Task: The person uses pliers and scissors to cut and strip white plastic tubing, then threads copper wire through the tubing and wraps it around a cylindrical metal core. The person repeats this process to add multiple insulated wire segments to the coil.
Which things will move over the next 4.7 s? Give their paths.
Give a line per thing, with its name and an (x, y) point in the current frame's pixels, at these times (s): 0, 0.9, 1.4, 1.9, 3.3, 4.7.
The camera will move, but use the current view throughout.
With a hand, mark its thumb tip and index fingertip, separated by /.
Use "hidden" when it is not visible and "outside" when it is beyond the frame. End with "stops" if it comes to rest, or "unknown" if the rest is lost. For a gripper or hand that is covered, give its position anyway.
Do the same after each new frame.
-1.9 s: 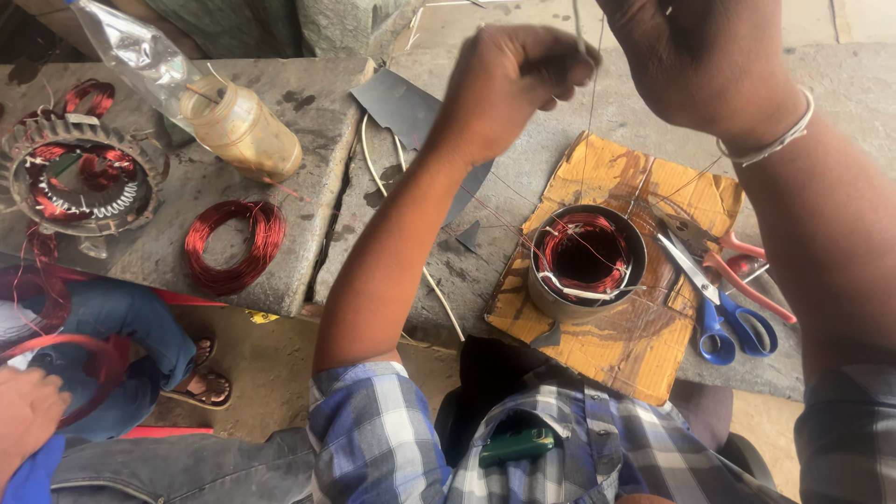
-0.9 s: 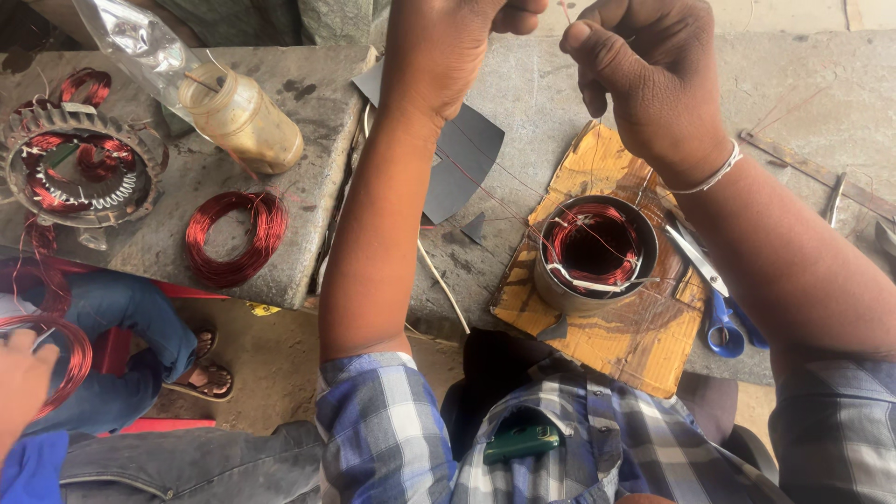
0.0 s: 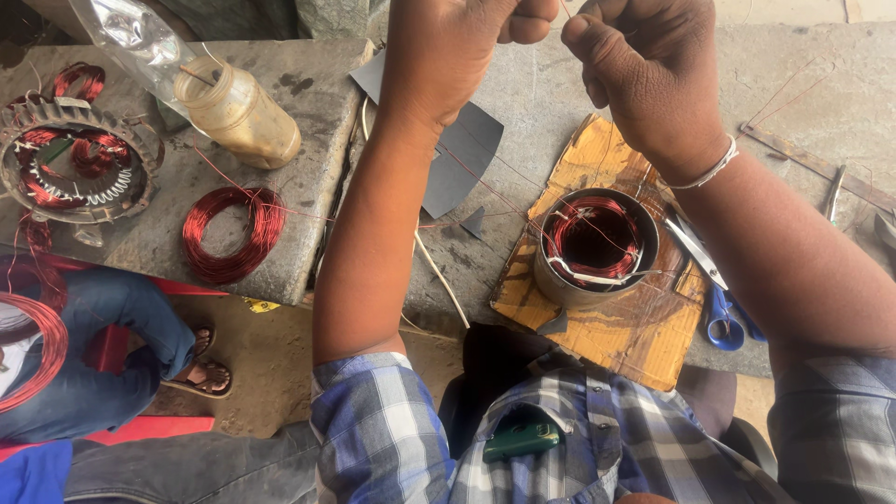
white insulating sleeve: hidden outside (541, 17) (592, 87) hidden (629, 237)
left hand: outside outside (568, 22)/(558, 22) (594, 120)/(586, 121) (604, 210)/(598, 185) (637, 245)/(638, 197)
right hand: (572, 27)/(578, 54) (577, 45)/(569, 50) (548, 146)/(543, 136) (601, 135)/(591, 109) (659, 151)/(655, 136) (670, 230)/(668, 227)

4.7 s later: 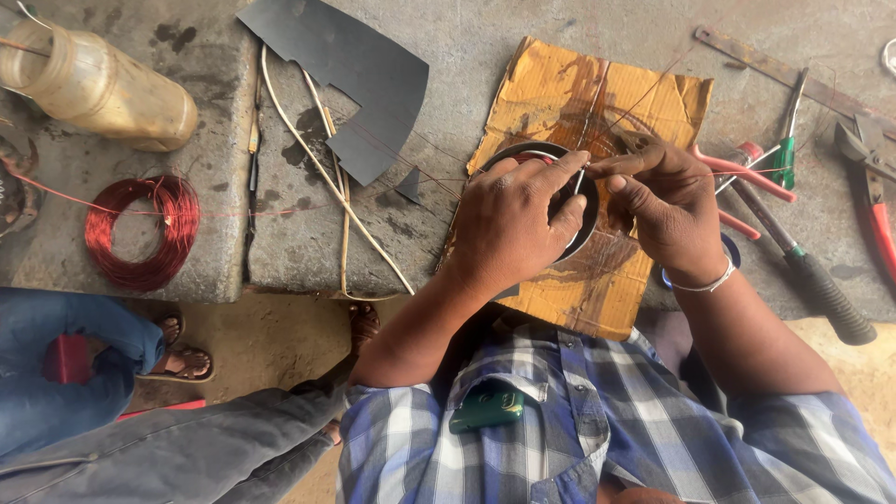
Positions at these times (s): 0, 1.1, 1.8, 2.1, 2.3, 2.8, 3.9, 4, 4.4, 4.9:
blue-handled scissors: (728, 252) (728, 252) (602, 326) (595, 413) (636, 470) outside outside outside outside outside
white insulating sleeve: (580, 179) (531, 155) stops
white insulating sleeve: hidden hidden (577, 298) (580, 305) (590, 304) (607, 310) (604, 320) (606, 317) (603, 313) (598, 304)
left hand: (583, 202)/(580, 149) (573, 230)/(576, 202) (549, 308)/(566, 298) (547, 308)/(572, 296) (561, 306)/(584, 298) (569, 314)/(598, 312) (569, 313)/(596, 312) (569, 312)/(596, 310) (571, 310)/(594, 307) (566, 312)/(583, 298)
right hand: (616, 180)/(614, 175) (808, 205)/(805, 192) (636, 225)/(648, 211) (647, 265)/(649, 242) (650, 291)/(651, 270) (626, 339)/(643, 317) (613, 368)/(634, 348) (613, 363)/(634, 342) (606, 332)/(626, 319) (589, 321)/(615, 307)

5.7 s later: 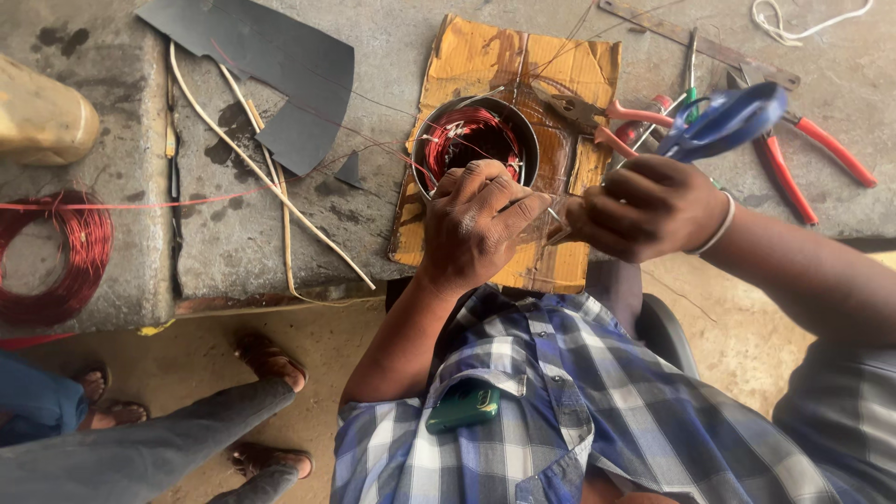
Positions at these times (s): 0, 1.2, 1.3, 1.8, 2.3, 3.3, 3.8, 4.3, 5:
blue-handled scissors: (679, 147) (595, 220) (595, 221) (597, 221) (575, 226) (564, 237) (600, 179) (638, 171) (657, 157)
white insulating sleeve: (553, 213) (547, 199) (547, 200) (547, 172) (544, 171) (541, 174) (534, 192) (546, 203) (548, 189)
left hand: (523, 210)/(543, 196) (519, 209)/(530, 186) (521, 209)/(531, 187) (523, 185)/(527, 164) (520, 191)/(528, 164) (513, 192)/(521, 167) (506, 198)/(521, 182) (516, 209)/(526, 193) (523, 198)/(525, 183)
right hand: (563, 225)/(592, 208) (544, 220)/(563, 195) (547, 220)/(564, 199) (591, 220)/(576, 187) (574, 198)/(556, 169) (583, 196)/(564, 178) (563, 219)/(551, 188) (583, 225)/(563, 215) (630, 194)/(624, 168)

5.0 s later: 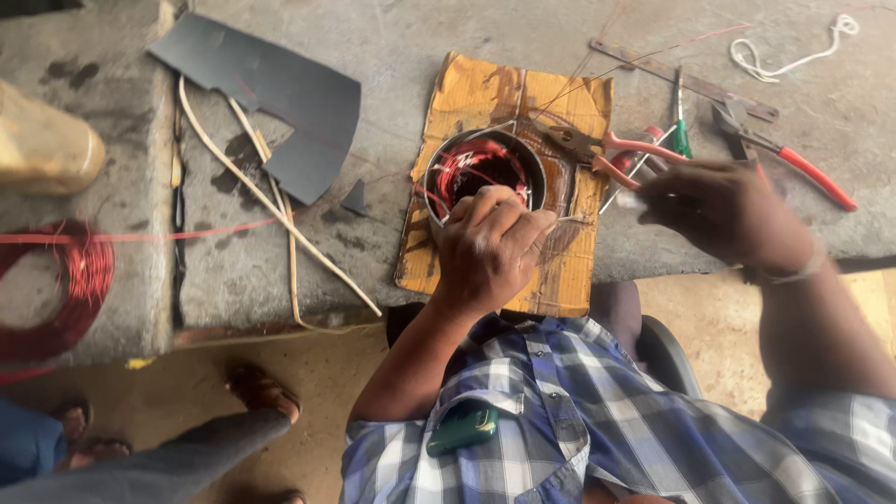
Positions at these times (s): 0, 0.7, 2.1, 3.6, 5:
blue-handled scissors: (672, 189) (585, 278) (703, 204) (588, 274) (712, 174)
left hand: (547, 229)/(549, 215) (534, 221)/(546, 207) (543, 225)/(561, 208) (541, 227)/(553, 211) (574, 211)/(575, 192)
right hand: (647, 224)/(640, 199) (597, 216)/(606, 207) (628, 244)/(624, 218) (576, 239)/(583, 219) (665, 208)/(657, 183)

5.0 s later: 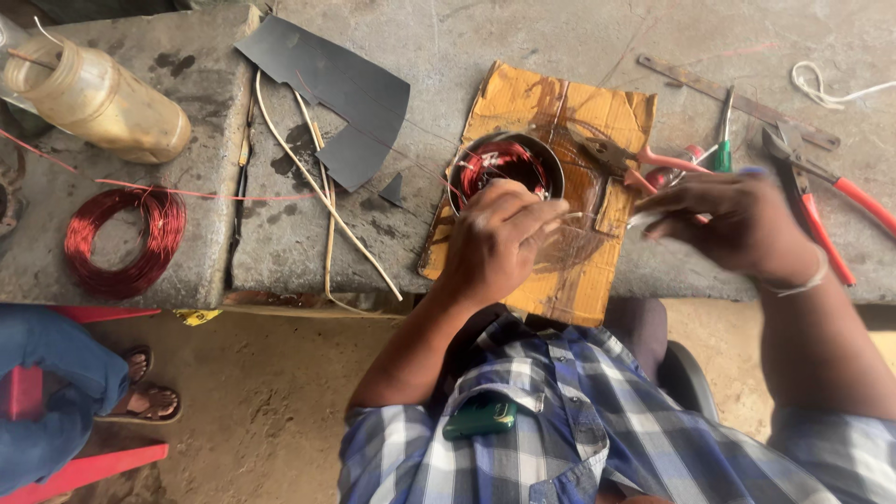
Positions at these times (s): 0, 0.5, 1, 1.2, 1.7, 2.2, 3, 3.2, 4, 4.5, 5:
blue-handled scissors: (700, 196) (621, 122) (593, 94) (590, 96) (598, 98) (592, 59) (610, 64) (629, 37) (561, 120) (576, 169) (577, 148)
white insulating sleeve: (573, 214) (549, 187) stops
left hand: (555, 218)/(557, 201) (500, 97)/(508, 102) (496, 96)/(508, 85) (487, 91)/(501, 77) (501, 101)/(514, 90) (508, 101)/(520, 94) (510, 102)/(517, 100) (508, 103)/(515, 101) (497, 101)/(501, 101) (497, 110)/(497, 102) (506, 109)/(500, 102)
right hand: (651, 226)/(645, 201) (590, 130)/(595, 108) (563, 107)/(561, 84) (560, 109)/(558, 86) (569, 111)/(569, 86) (532, 122)/(541, 98) (538, 134)/(552, 110) (542, 130)/(555, 110) (532, 131)/(550, 120) (544, 147)/(542, 126) (548, 114)/(539, 94)

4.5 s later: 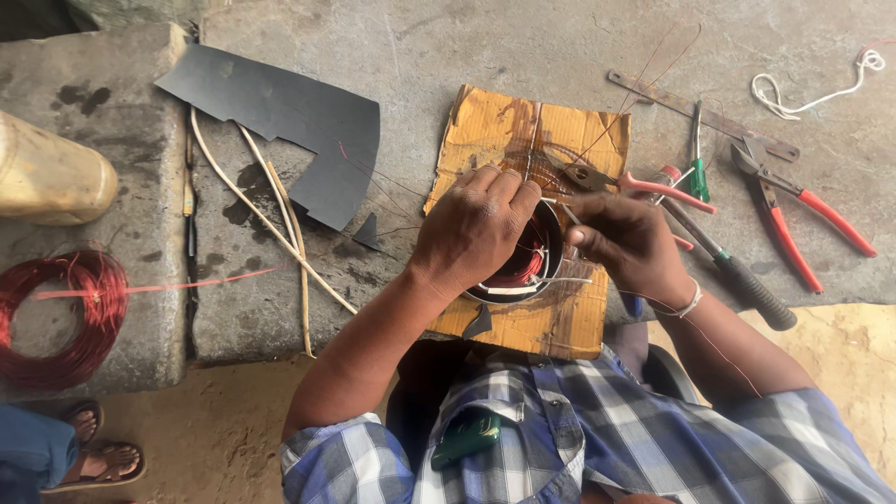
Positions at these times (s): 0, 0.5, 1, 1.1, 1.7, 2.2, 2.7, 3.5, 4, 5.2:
blue-handled scissors: (609, 262) (612, 244) (623, 241) (623, 224) (616, 182) (651, 171) (615, 230) (633, 172) (684, 135) (597, 253)
right hand: (572, 238)/(565, 211) (579, 210)/(562, 180) (585, 219)/(569, 189) (584, 238)/(572, 202) (567, 226)/(540, 216) (579, 216)/(560, 213) (576, 206)/(584, 186) (553, 216)/(561, 197) (573, 231)/(587, 213) (560, 222)/(585, 210)

